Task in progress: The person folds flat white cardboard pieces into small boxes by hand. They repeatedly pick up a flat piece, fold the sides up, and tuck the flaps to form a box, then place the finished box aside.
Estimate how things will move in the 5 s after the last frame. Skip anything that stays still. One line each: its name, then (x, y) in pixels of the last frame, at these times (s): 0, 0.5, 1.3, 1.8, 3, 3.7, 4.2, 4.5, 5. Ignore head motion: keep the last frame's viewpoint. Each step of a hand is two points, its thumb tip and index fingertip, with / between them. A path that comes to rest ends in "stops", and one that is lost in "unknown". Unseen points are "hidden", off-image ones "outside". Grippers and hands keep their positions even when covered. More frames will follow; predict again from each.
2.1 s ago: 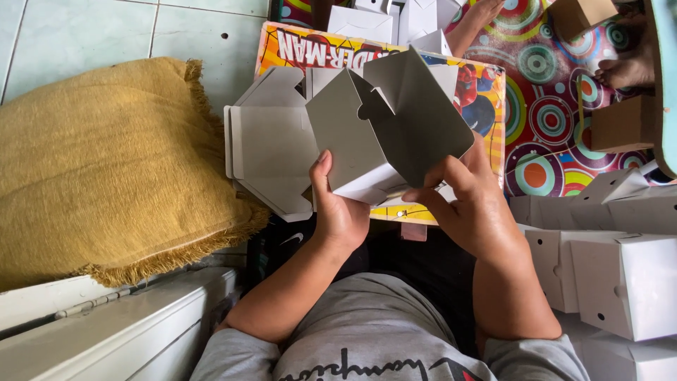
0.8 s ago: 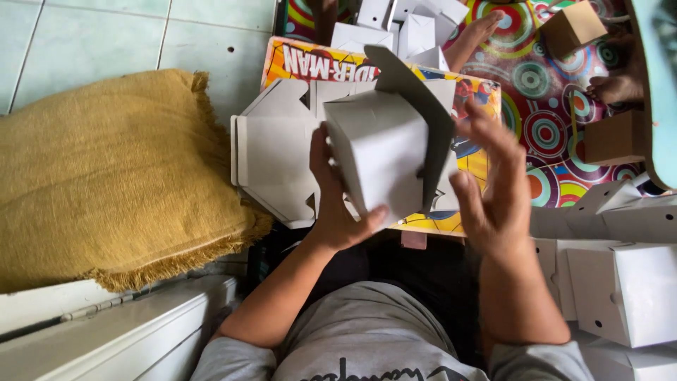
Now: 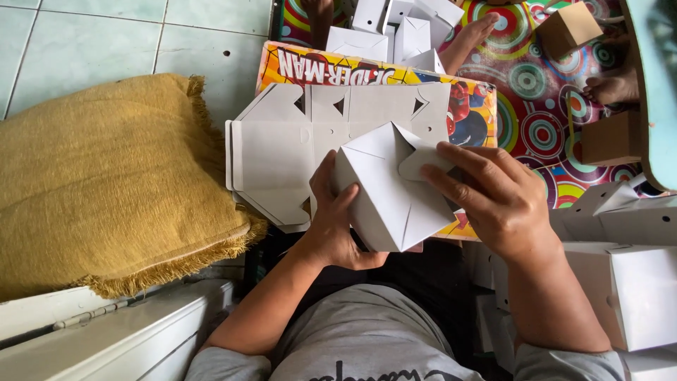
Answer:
white cardboard box: (394, 185) (399, 195) (381, 189) (389, 180) (393, 174) outside (658, 312) stops
left hand: (386, 245)/(352, 185) (393, 251)/(362, 199) (362, 224)/(336, 152) (388, 236)/(348, 155) (406, 278)/(351, 174) (392, 238)/(391, 186) (367, 219)/(364, 199) (362, 205)/(360, 195) (374, 219)/(370, 194)
right hand: (451, 178)/(426, 170) (448, 184)/(446, 158) (389, 227)/(418, 126) (394, 217)/(432, 141) (374, 219)/(414, 152) outside unknown

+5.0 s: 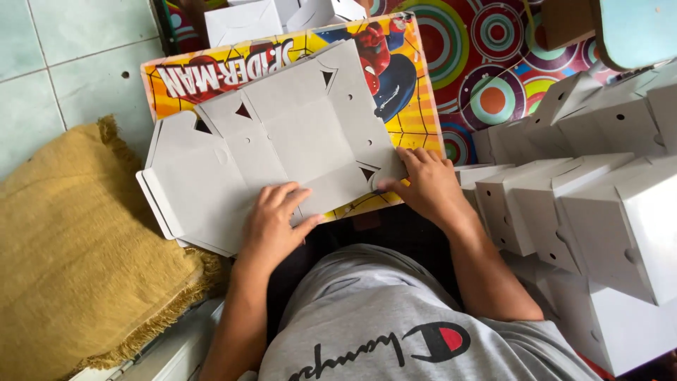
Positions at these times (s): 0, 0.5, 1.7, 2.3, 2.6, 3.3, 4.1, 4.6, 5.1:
yellow plastic strap: (530, 26) (530, 26) (530, 26) (391, 9) (207, 138) (18, 185) stops
left hand: (318, 217)/(307, 193) (326, 216)/(311, 192) (326, 215)/(311, 188) (321, 206)/(308, 176) (262, 182)/(238, 154) (116, 240)/(35, 277) (339, 206)/(327, 180) (338, 206)/(325, 182) (313, 166)/(313, 162)
right hand: (379, 188)/(398, 152) (370, 174)/(389, 151) (452, 129)/(453, 116) (389, 44)/(400, 42) (290, 184)/(294, 178) (400, 131)/(403, 118) (395, 150)/(396, 140) (388, 143)/(387, 143) (368, 142)/(376, 138)

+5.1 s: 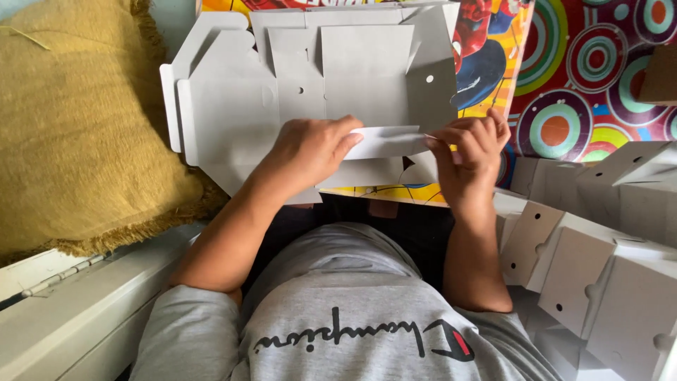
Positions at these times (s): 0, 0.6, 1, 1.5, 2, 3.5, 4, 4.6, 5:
white cardboard box blank: (328, 104) (335, 104) (336, 109) (332, 101) (331, 108) (341, 86) (379, 91) (384, 79) (391, 77)
left hand: (354, 139)/(355, 134) (368, 140)/(365, 147) (370, 145)/(371, 147) (375, 146)/(375, 154) (377, 148)/(378, 151) (338, 154)/(326, 141) (358, 160)/(342, 154) (361, 153)/(362, 142) (361, 166)/(370, 139)
right hand: (423, 136)/(434, 136) (427, 132)/(430, 136) (418, 142)/(417, 147) (398, 154)/(405, 157) (402, 155)/(412, 154) (406, 146)/(414, 148) (389, 156)/(392, 162) (384, 158)/(392, 156) (379, 153)/(385, 154)

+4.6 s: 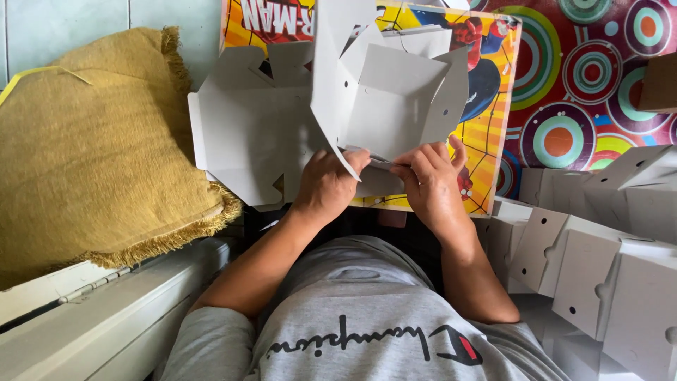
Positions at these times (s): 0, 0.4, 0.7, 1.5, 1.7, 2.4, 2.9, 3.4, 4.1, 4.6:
white cardboard box blank: (386, 97) (392, 96) (397, 106) (339, 166) (336, 176) (380, 135) (386, 145) (384, 114) (397, 117) (388, 117)
left hand: (368, 164)/(368, 154) (368, 176)/(375, 151) (339, 185)/(318, 160) (298, 165)/(315, 170) (296, 152)/(324, 156) (342, 211)/(320, 111) (388, 157)/(392, 121) (370, 160)/(370, 159) (396, 149)/(396, 156) (391, 152)/(378, 155)
right hand: (389, 168)/(396, 166) (384, 164)/(389, 164) (387, 167)/(390, 171) (428, 178)/(416, 140) (407, 213)/(391, 188) (429, 186)/(426, 188) (436, 173)/(431, 181) (409, 160)/(416, 153) (408, 148)/(407, 142) (401, 163)/(403, 148)

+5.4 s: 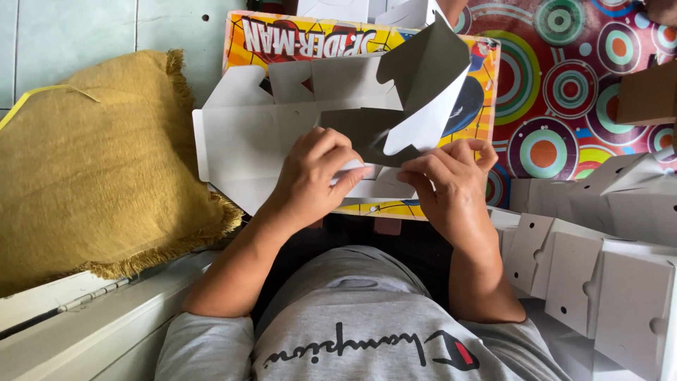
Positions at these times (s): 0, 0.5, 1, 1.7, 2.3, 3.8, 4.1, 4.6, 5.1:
white cardboard box blank: (394, 122) (393, 120) (398, 122) (378, 114) (366, 115) (350, 166) (338, 173) (334, 175) (339, 180)
left hand: (367, 169)/(358, 166) (381, 183)/(399, 157) (381, 176)/(372, 175) (285, 155)/(342, 131) (299, 159)/(347, 145) (357, 230)/(286, 141) (353, 224)/(293, 158) (354, 225)/(299, 158) (354, 229)/(304, 166)
right hand: (404, 165)/(406, 168) (403, 170)/(406, 173) (404, 169)/(412, 176) (433, 188)/(441, 185) (428, 154)/(434, 122) (397, 172)/(398, 142) (379, 156)/(359, 150) (368, 173)/(356, 177) (366, 183)/(345, 190)

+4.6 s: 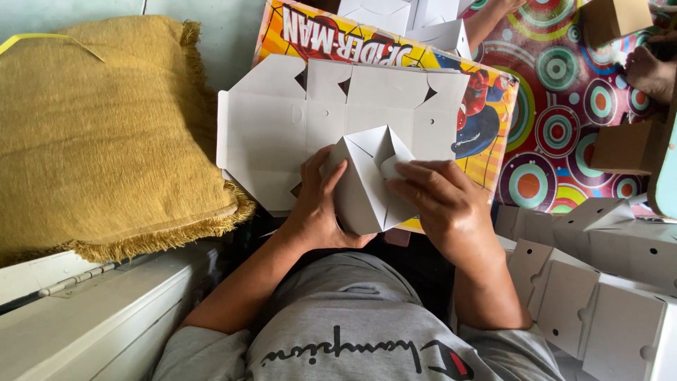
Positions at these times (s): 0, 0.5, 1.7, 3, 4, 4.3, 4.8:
white cardboard box blank: (372, 180) (379, 186) (401, 171) (402, 167) (590, 119) (542, 173) (527, 177)
left hand: (375, 231)/(344, 158) (373, 236)/(346, 167) (384, 221)/(350, 143) (385, 222)/(349, 143) (370, 218)/(358, 163) (363, 211)/(348, 155) (374, 215)/(375, 189)
right hand: (411, 183)/(398, 185) (412, 193)/(389, 197) (386, 209)/(433, 142) (379, 206)/(417, 156) (586, 92)/(635, 113) (530, 147)/(544, 171) (546, 139)/(561, 157)

